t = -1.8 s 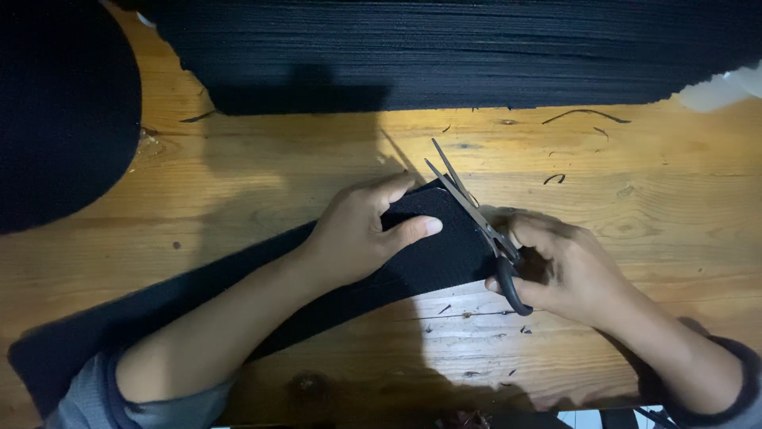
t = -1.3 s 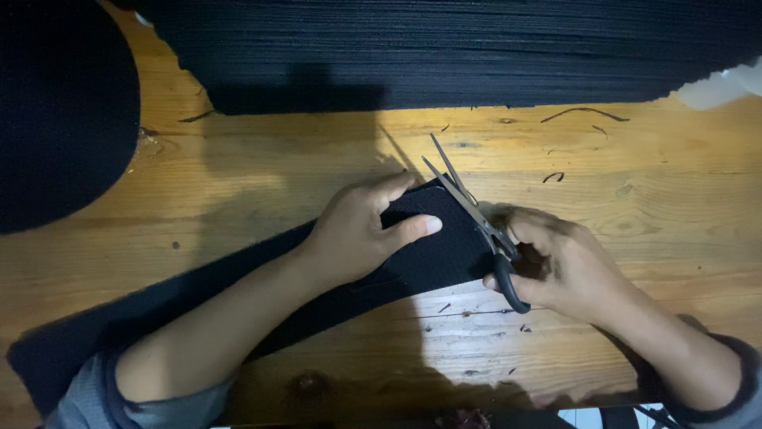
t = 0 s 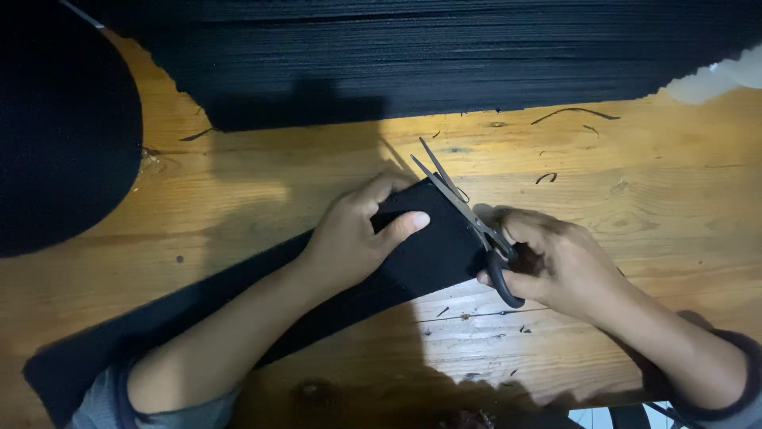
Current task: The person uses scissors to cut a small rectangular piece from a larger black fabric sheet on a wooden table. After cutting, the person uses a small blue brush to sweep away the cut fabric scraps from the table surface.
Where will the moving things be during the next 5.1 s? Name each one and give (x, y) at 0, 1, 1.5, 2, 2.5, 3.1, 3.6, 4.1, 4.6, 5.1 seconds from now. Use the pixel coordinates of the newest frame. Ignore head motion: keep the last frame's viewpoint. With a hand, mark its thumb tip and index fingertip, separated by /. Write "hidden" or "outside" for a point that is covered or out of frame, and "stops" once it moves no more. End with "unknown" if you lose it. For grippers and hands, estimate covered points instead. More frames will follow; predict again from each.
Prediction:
right hand: (481, 281)/(522, 260) (483, 280)/(522, 263) (484, 281)/(524, 265) (485, 281)/(508, 264) stops

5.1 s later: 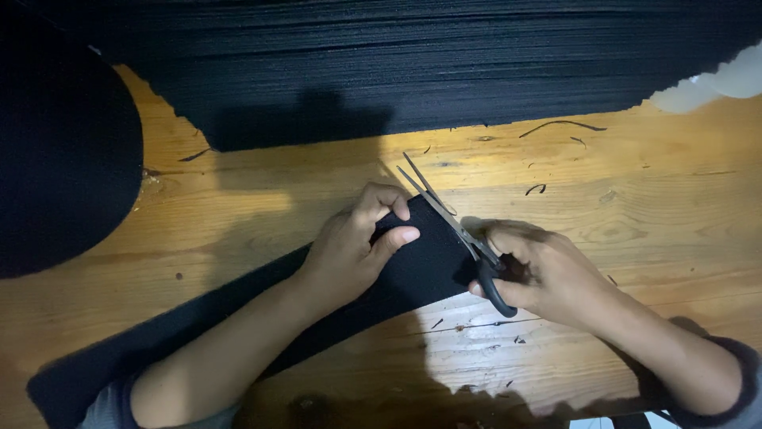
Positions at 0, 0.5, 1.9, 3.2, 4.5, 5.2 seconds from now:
left hand: (413, 229)/(403, 212) (416, 233)/(408, 215) (417, 234)/(406, 216) (416, 233)/(408, 214) (419, 237)/(412, 216) (423, 243)/(418, 223)

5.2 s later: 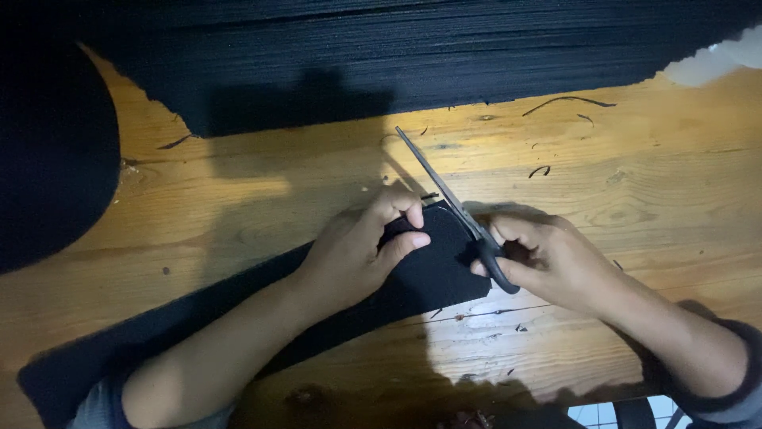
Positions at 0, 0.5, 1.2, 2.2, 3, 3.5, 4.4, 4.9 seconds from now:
black-handled scissors: (472, 224) (491, 203) (495, 210) (493, 211) (502, 213) (529, 212) (504, 234) (500, 231)
long black fabric strip: (267, 315) (276, 315) (272, 323) (279, 314) (275, 310) (279, 308) (279, 312) (282, 305)
right hand: (473, 269)/(496, 267) (490, 251)/(518, 243) (487, 255)/(513, 251) (474, 253)/(509, 253) (508, 267)/(513, 261) (541, 251)/(533, 251) (518, 291)/(524, 268) (523, 300)/(515, 259)

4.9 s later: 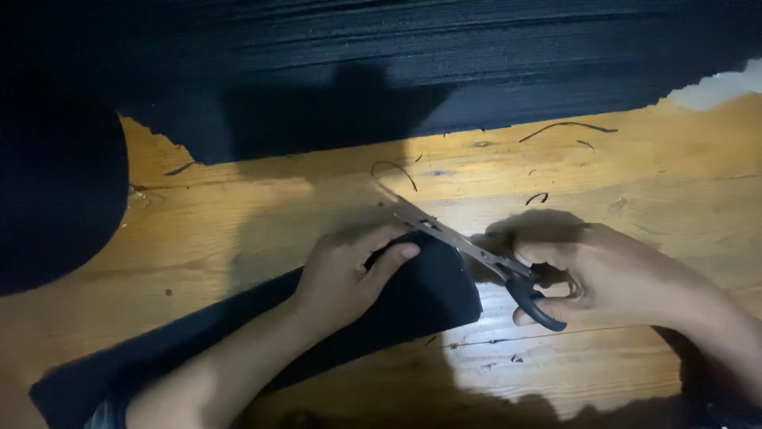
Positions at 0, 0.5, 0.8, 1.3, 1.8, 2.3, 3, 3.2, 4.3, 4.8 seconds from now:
right hand: (513, 332)/(506, 289) (515, 310)/(519, 289) (520, 305)/(519, 291) (518, 311)/(522, 290) (523, 306)/(517, 290) (520, 296)/(536, 288) (508, 298)/(514, 298) (517, 295)/(510, 285) (507, 312)/(527, 291) (519, 295)/(536, 282)

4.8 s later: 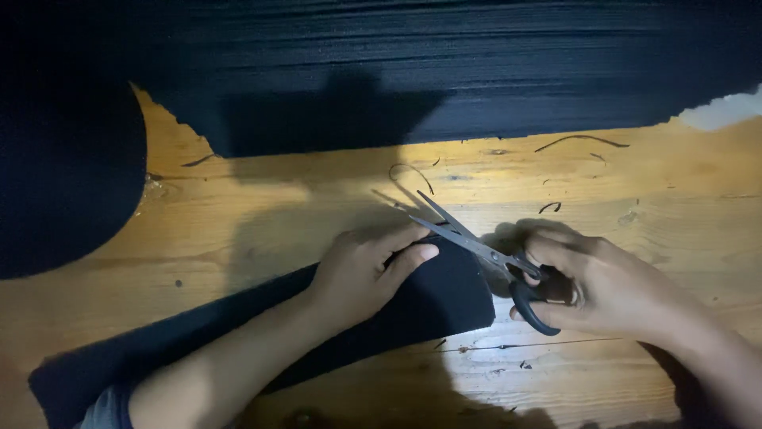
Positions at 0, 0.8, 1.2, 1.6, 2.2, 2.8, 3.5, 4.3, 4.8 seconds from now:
left hand: (426, 250)/(427, 235) (427, 248)/(423, 249) (427, 248)/(416, 253) (428, 249)/(428, 239) (426, 248)/(428, 247) (426, 248)/(425, 248) (428, 253)/(430, 236) (425, 248)/(433, 237) (427, 250)/(427, 245)
right hand: (530, 301)/(548, 288) (530, 297)/(523, 268) (526, 299)/(539, 277) (525, 299)/(535, 276) (530, 305)/(507, 250) (528, 299)/(532, 271) (523, 305)/(505, 234) (528, 295)/(534, 274) (533, 306)/(528, 261)

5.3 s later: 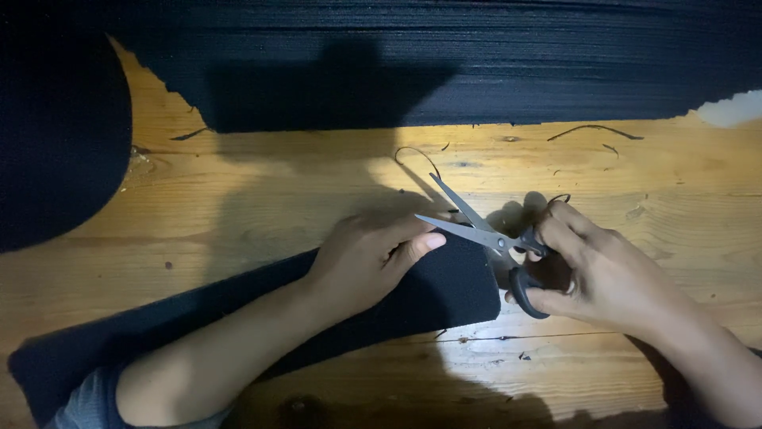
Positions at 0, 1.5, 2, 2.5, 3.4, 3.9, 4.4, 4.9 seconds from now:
left hand: (435, 239)/(452, 221) (434, 240)/(451, 221) (432, 241)/(451, 223) (432, 240)/(441, 233) (432, 241)/(458, 222) (433, 241)/(454, 224) (430, 240)/(453, 219) (431, 242)/(444, 231)

